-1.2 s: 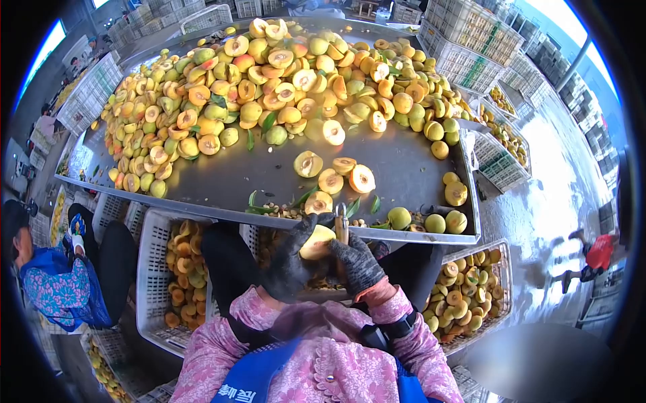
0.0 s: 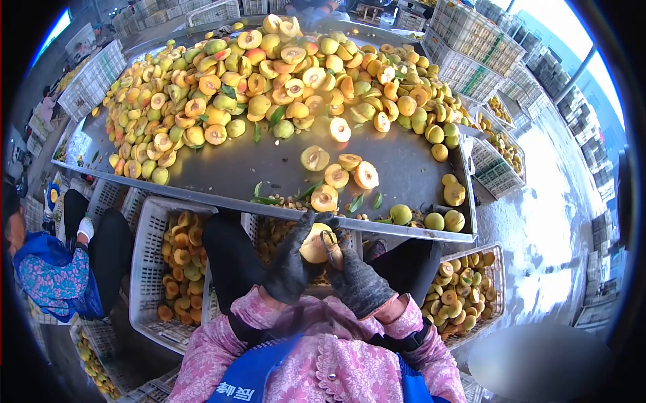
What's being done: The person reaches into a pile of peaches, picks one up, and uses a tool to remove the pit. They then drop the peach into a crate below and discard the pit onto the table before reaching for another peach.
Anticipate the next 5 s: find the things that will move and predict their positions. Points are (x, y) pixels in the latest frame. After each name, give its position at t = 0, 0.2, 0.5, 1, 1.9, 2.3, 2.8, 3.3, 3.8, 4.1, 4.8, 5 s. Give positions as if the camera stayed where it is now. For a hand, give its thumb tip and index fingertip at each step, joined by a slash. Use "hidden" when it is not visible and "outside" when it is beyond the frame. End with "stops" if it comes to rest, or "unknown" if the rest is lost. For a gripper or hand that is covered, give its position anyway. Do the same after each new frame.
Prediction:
yellow peach half: (316, 244) (316, 244) (313, 245) (308, 251) (298, 243) (296, 241) (296, 241) (293, 243) (296, 249) (297, 251) (293, 246) (290, 241)
metal pitting tool: (332, 249) (328, 248) (322, 250) (313, 264) (302, 262) (295, 255) (300, 257) (299, 258) (299, 260) (300, 263) (295, 259) (291, 256)
left hand: (306, 226)/(327, 225) (303, 225)/(324, 222) (309, 232)/(324, 230) (312, 247)/(318, 239) (299, 233)/(302, 228) (292, 231)/(294, 227) (296, 237)/(301, 232) (301, 247)/(302, 231) (305, 255)/(304, 239) (302, 251)/(304, 241) (295, 242)/(297, 233) (291, 238)/(290, 229)
right hand: (334, 275)/(329, 242) (325, 270)/(322, 241) (309, 266)/(307, 243) (308, 281)/(301, 275) (297, 281)/(298, 282) (287, 271)/(292, 270) (295, 275)/(295, 275) (300, 281)/(298, 280) (294, 279)/(286, 274) (298, 283)/(294, 282) (296, 284)/(296, 281) (289, 285)/(292, 284)

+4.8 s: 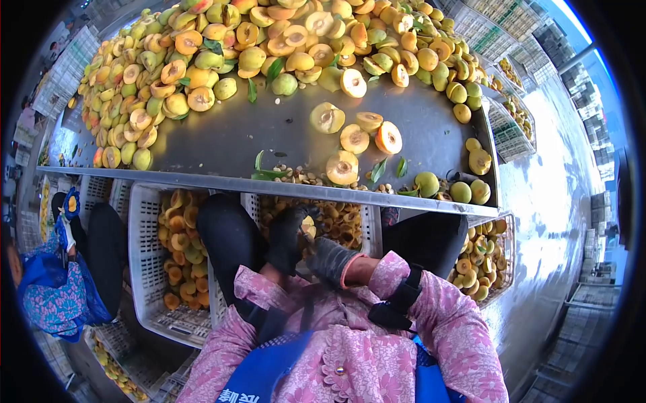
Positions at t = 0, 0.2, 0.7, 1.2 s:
yellow peach half: (308, 228) (304, 223) (298, 221) (299, 217)
metal pitting tool: (309, 240) (304, 237) (298, 235) (295, 232)
left hand: (310, 223)/(312, 212) (305, 219)/(302, 207) (296, 214)/(296, 200) (295, 214)/(294, 201)
right hand: (313, 270)/(312, 266) (305, 271)/(307, 269) (298, 265)/(302, 263) (296, 263)/(300, 258)

